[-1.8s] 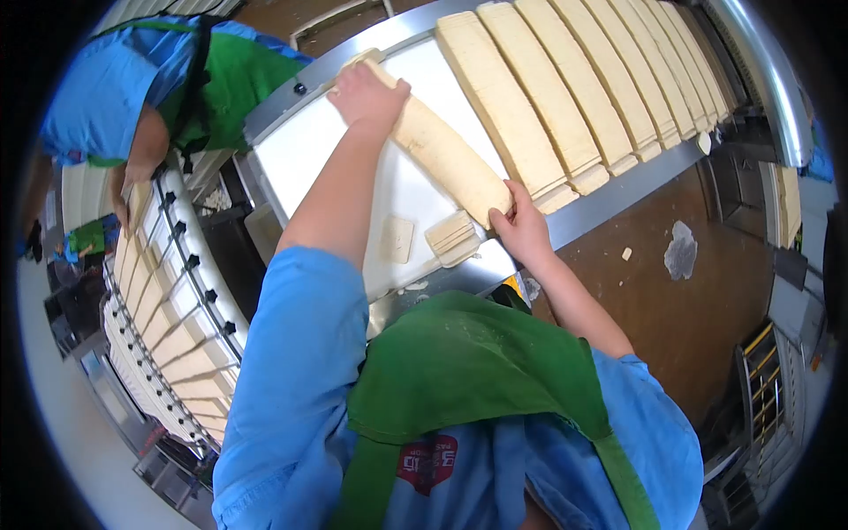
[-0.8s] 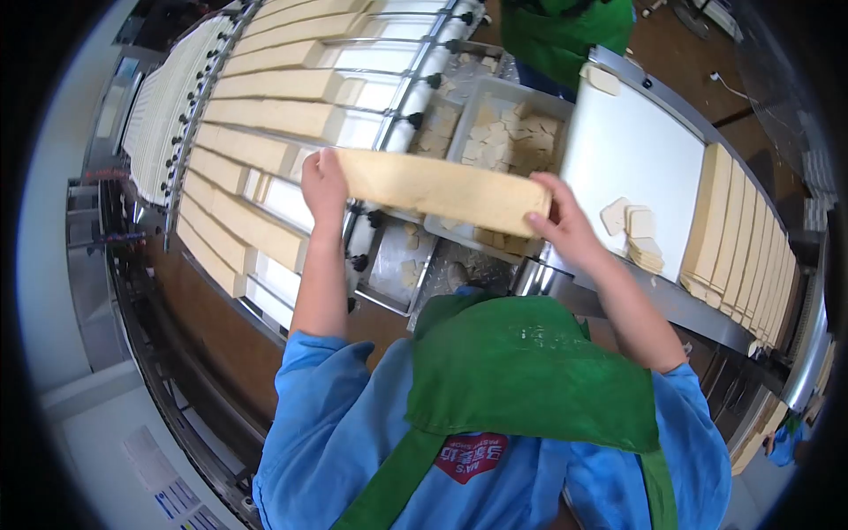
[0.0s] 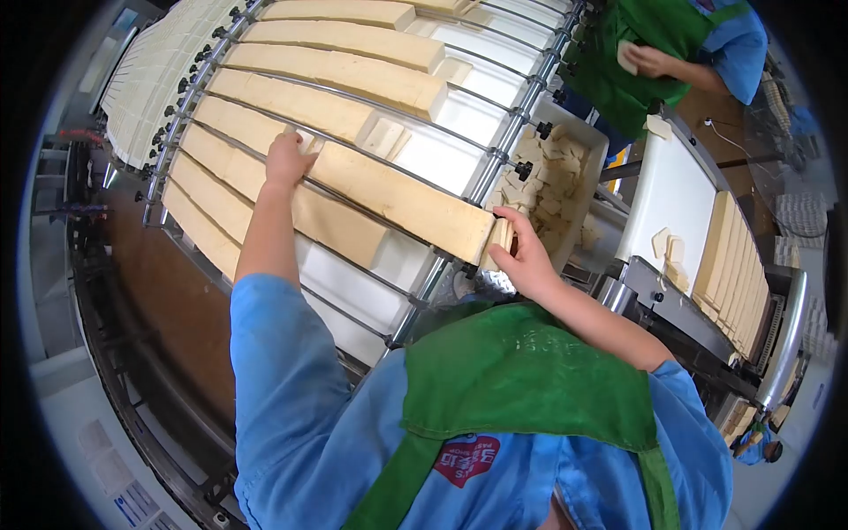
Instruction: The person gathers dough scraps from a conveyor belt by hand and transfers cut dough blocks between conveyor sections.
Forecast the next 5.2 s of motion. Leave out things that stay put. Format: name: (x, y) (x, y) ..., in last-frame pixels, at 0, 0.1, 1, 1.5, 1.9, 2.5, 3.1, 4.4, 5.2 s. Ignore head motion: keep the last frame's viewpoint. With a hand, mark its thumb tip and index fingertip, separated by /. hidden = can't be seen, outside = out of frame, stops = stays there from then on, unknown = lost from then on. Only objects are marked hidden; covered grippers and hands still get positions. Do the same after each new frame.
long sliced dough block: (400, 201) (401, 201) (385, 195) (388, 197) (382, 192) (353, 178) (331, 162) stops
long sliced dough block: (713, 245) (713, 245) (713, 245) (713, 245) (713, 245) (713, 245) (713, 245) (678, 224) (641, 191)
small stack of dough end slices: (501, 242) (501, 243) (488, 237) (489, 237) (478, 227) (425, 217) (600, 235) hidden hidden
left hand: (308, 150)/(298, 144) (310, 152)/(299, 142) (304, 151)/(301, 150) (326, 140)/(313, 147) (318, 143)/(299, 143) (286, 136)/(260, 143) (502, 189)/(505, 181) (714, 193)/(713, 167) (630, 133)/(599, 115)
right hand: (493, 248)/(496, 213) (492, 248)/(496, 214) (478, 242)/(484, 210) (479, 244)/(486, 211) (466, 235)/(471, 204) (427, 221)/(427, 196) (614, 272)/(613, 261) (689, 288)/(693, 275) (682, 254)/(698, 226)

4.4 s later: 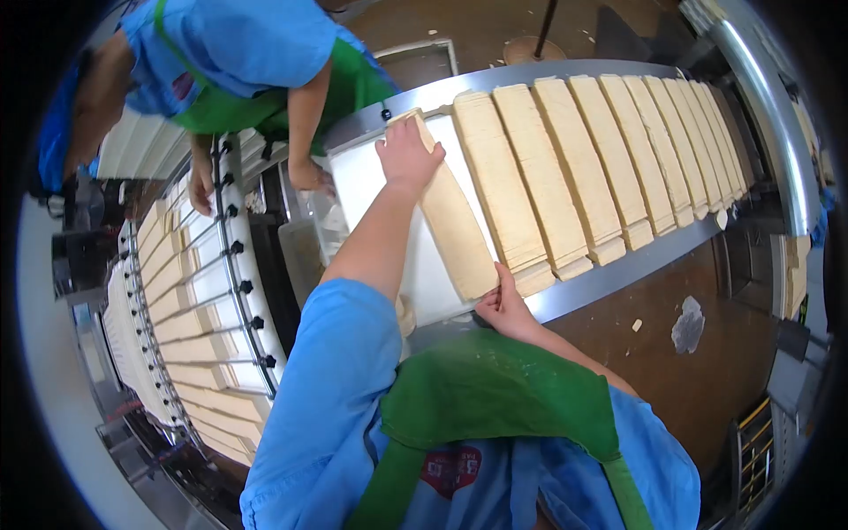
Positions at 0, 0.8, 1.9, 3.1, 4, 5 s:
long sliced dough block: (448, 216) (314, 308) (240, 382) (196, 352) stops
long sliced dough block: (541, 172) (541, 172) (541, 172) (541, 172) (541, 172) (467, 203)
left hand: (438, 147)/(410, 123) (251, 308)/(241, 309) (246, 390)/(234, 383) (219, 342)/(228, 343) (225, 338)/(212, 333) (415, 179)/(409, 160)
right hand: (477, 305)/(496, 264) (387, 322)/(378, 279) (267, 392)/(263, 383) (240, 347)/(242, 336) (250, 364)/(253, 357) (493, 301)/(513, 272)

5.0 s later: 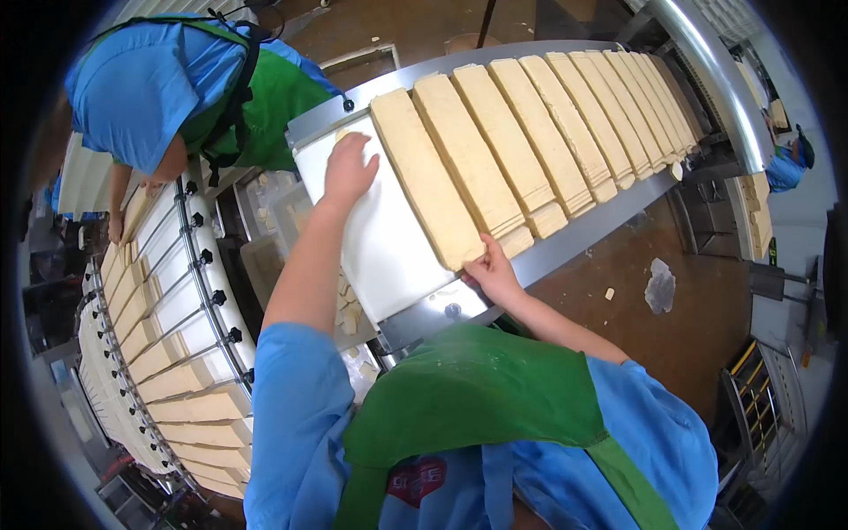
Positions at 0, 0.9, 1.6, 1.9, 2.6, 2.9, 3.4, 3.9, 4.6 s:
long sliced dough block: (425, 179) (342, 253) (205, 319) (201, 331) (173, 341) stops
long sliced dough block: (504, 139) (504, 139) (504, 139) (504, 139) (504, 139) (504, 139) (504, 139) (455, 166) (408, 217)
thin square dough slice: hidden hidden hidden hidden (187, 344) (234, 361) hidden hidden hidden
small stack of dough end slices: hidden hidden (240, 285) (225, 311) (212, 318) (259, 304) hidden hidden hidden
left hand: (374, 156)/(367, 139) (300, 229)/(269, 237) (178, 324)/(187, 324) (179, 332)/(184, 334) (178, 353)/(182, 345) (218, 363)/(222, 352) (333, 278)/(336, 272) (426, 135)/(419, 121) (350, 174)/(307, 171)
right hand: (466, 264)/(480, 235) (435, 281)/(429, 231) (237, 291)/(223, 261) (223, 313)/(215, 298) (216, 330)/(210, 316) (267, 316)/(260, 299) (502, 272)/(511, 253) (493, 251)/(504, 225) (468, 260)/(471, 217)

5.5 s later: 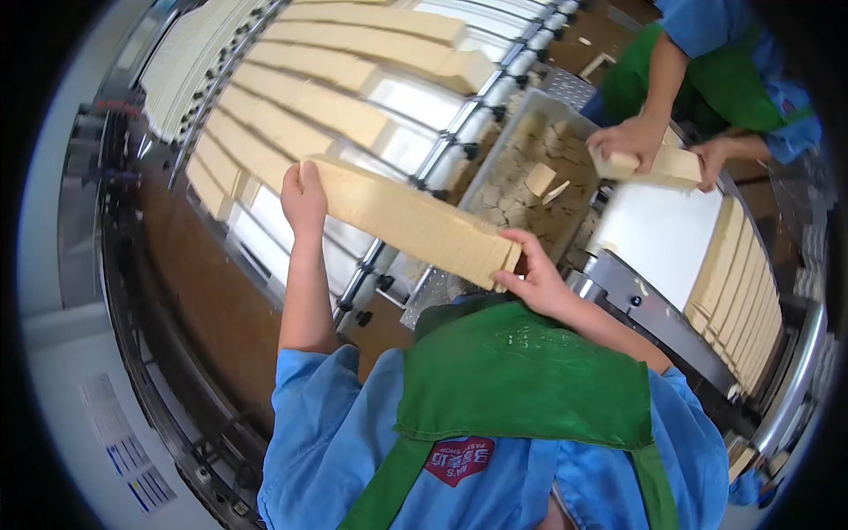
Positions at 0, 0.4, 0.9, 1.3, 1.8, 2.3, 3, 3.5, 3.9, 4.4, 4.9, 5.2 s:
long sliced dough block: (411, 223) (307, 262) (274, 227) (275, 204) stops
long sliced dough block: (716, 258) (716, 258) (716, 258) (716, 258) (716, 258) (716, 258) (696, 228) (674, 204) (601, 154) (459, 113) (402, 90) (402, 90)
small stack of dough end slices: (507, 262) (368, 300) (315, 256) (391, 278) hidden hidden hidden hidden hidden hidden hidden hidden
thin square dough slice: hidden hidden hidden hidden hidden hidden hidden hidden hidden hidden (416, 129) (482, 184)
small stack of dough end slices: hidden hidden hidden hidden hidden hidden hidden hidden hidden (523, 134) (473, 117) (554, 163)
left hand: (309, 166)/(308, 165) (262, 202)/(266, 211) (248, 195)/(241, 191) (323, 212)/(327, 209) (590, 213)/(588, 210) (698, 226)/(696, 220) (716, 199)/(712, 168) (673, 184)/(658, 162) (541, 98)/(540, 99) (397, 91)/(405, 89) (412, 143)/(416, 126) (475, 195)/(480, 178)
right hand: (496, 277)/(502, 235) (370, 307)/(359, 273) (317, 259)/(317, 252) (396, 258)/(397, 265) (660, 312)/(665, 307) (695, 297)/(708, 286) (708, 274)/(718, 264) (697, 230)/(695, 226) (654, 200)/(656, 182) (527, 147)/(533, 114) (476, 128)/(487, 99) (559, 171)/(570, 154)

